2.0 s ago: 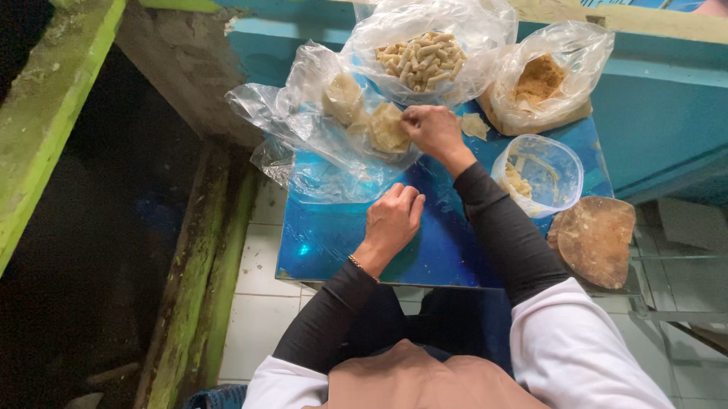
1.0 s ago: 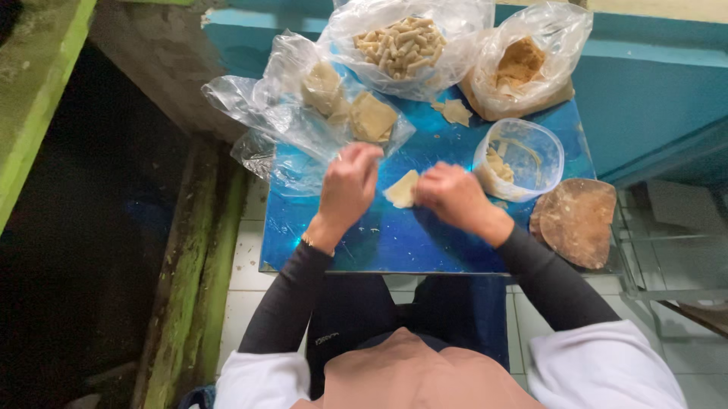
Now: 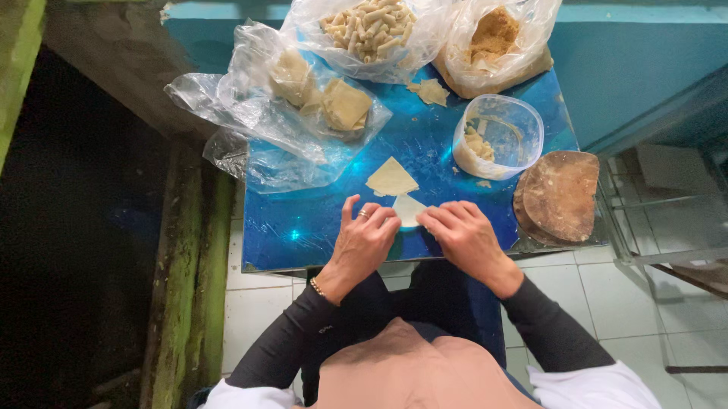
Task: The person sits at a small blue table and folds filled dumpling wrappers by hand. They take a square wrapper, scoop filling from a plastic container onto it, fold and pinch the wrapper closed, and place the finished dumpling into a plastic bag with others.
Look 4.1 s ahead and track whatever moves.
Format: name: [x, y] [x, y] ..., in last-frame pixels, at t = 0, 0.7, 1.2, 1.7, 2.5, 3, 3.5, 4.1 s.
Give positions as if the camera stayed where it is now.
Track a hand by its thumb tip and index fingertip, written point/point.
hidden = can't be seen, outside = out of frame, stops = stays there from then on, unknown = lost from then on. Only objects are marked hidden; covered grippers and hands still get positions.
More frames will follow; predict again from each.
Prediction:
left hand: [393, 228]/[393, 228] [400, 235]/[397, 230] [399, 234]/[397, 230] [395, 234]/[393, 229] [401, 254]/[404, 234] stops
right hand: [437, 232]/[421, 216] [483, 169]/[485, 159] [475, 188]/[462, 173] [440, 209]/[420, 194] [424, 215]/[402, 198] [484, 125]/[466, 116] [496, 42]/[496, 42] [527, 52]/[523, 55]

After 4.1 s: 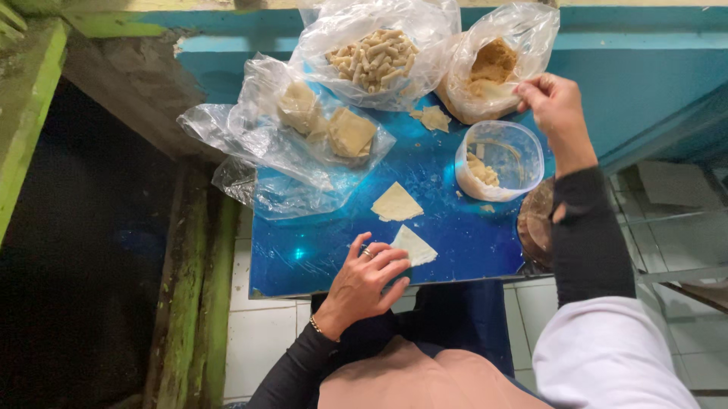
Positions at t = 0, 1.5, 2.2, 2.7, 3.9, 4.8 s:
small pale plastic spoon: [495, 87] [476, 178] [490, 84] stops
left hand: [405, 281]/[407, 265] [378, 261]/[376, 250] [382, 260]/[378, 259] [400, 267]/[397, 260] [399, 246]/[395, 240] [401, 249]/[398, 246]
right hand: [520, 86]/[517, 89] [509, 172]/[501, 177] [435, 239]/[441, 235] [421, 263]/[425, 254] [407, 256]/[408, 249] [413, 255]/[411, 248]

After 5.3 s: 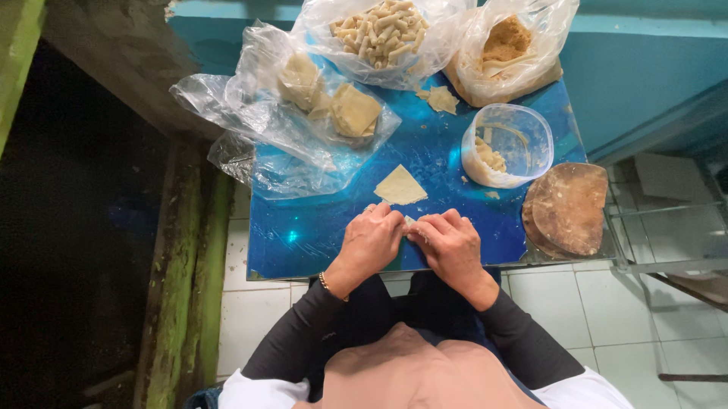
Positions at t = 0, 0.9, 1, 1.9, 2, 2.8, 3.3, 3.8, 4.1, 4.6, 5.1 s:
pale triangular dumpling wrapper: [407, 225] [403, 210] [404, 209] hidden hidden hidden hidden hidden hidden hidden hidden
pale triangular dumpling wrapper: [400, 186] [400, 186] [400, 186] [388, 181] [391, 181] [401, 190] [409, 217] stops
left hand: [404, 225]/[398, 226] [403, 217]/[399, 212] [402, 211]/[395, 210] [371, 208]/[376, 193] [374, 210]/[378, 193] [384, 213]/[392, 201] [386, 226]/[393, 217] stops
right hand: [411, 236]/[415, 229] [412, 223]/[409, 208] [410, 221]/[408, 204] [392, 195]/[395, 190] [397, 192]/[398, 188] [432, 207]/[425, 198] [449, 213]/[446, 196] [487, 178]/[493, 171] [484, 180]/[493, 176] [426, 205]/[402, 191] [427, 179]/[411, 164]

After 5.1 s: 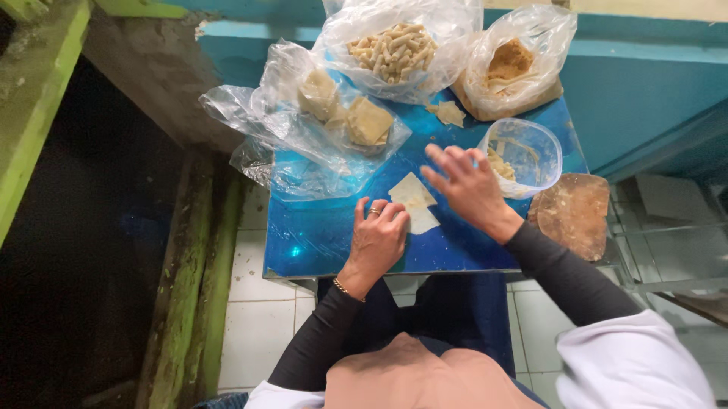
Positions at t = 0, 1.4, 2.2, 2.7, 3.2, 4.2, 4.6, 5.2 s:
small pale plastic spoon: [508, 81] [498, 70] [493, 113] [438, 207] [442, 196] [515, 74] stops
left hand: [402, 226]/[405, 219] [397, 212]/[399, 198] [394, 206]/[400, 196] [414, 230]/[425, 214] [412, 229]/[418, 215] [398, 218]/[394, 214] [401, 219]/[396, 218] [408, 217]/[404, 216]
right hand: [440, 181]/[424, 166] [511, 55]/[511, 55] [515, 109]/[514, 109] [446, 202]/[448, 198] [458, 186]/[458, 184] [438, 216]/[444, 208] stops

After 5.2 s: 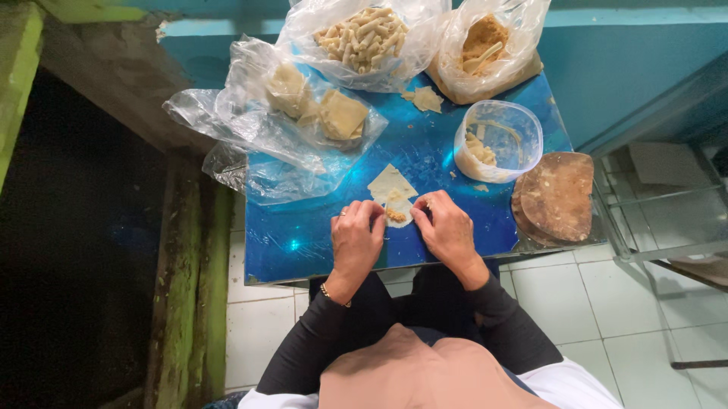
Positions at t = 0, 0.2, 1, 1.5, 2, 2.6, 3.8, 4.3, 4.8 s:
left hand: [383, 215]/[380, 214] [388, 216]/[387, 214] [380, 215]/[379, 207] [388, 227]/[389, 218] [392, 230]/[392, 230] [393, 228]/[389, 223] [391, 223]/[386, 213] [393, 218]/[392, 212] [387, 207]/[383, 205]
right hand: [413, 209]/[418, 206] [412, 210]/[416, 202] [412, 213]/[418, 211] [398, 231]/[398, 213] [408, 233]/[410, 231] [406, 237]/[402, 231] [399, 224]/[400, 217] [404, 215]/[401, 208] [397, 217]/[396, 194]

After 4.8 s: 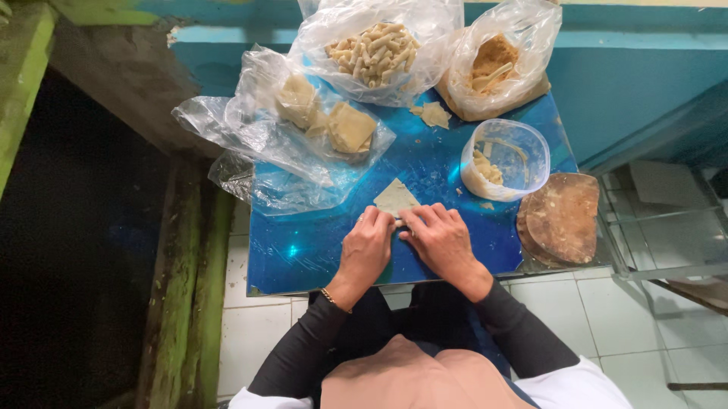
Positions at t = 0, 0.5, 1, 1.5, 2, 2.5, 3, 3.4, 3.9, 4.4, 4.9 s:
pale triangular dumpling wrapper: [399, 223] [389, 216] [375, 204] [373, 89] hidden hidden hidden hidden hidden hidden hidden
pale triangular dumpling wrapper: [396, 198] [396, 198] [396, 198] [397, 198] [398, 199] [398, 201] [411, 209] stops
left hand: [393, 225]/[389, 223] [389, 226]/[385, 222] [367, 209]/[373, 213] [386, 222]/[381, 203] [404, 240]/[398, 212] [424, 237]/[419, 214] [440, 252]/[445, 219] [406, 241]/[409, 224] [406, 242]/[408, 225] [404, 241]/[407, 222] [405, 233]/[405, 217]
right hand: [403, 236]/[402, 213] [391, 220]/[397, 214] [368, 167]/[363, 161] [379, 84]/[370, 82] [480, 198]/[485, 176] [483, 188]/[486, 178] [491, 190]/[490, 176] [427, 209]/[409, 192] [429, 194]/[415, 178] [479, 186]/[487, 172] [499, 56]/[500, 61]

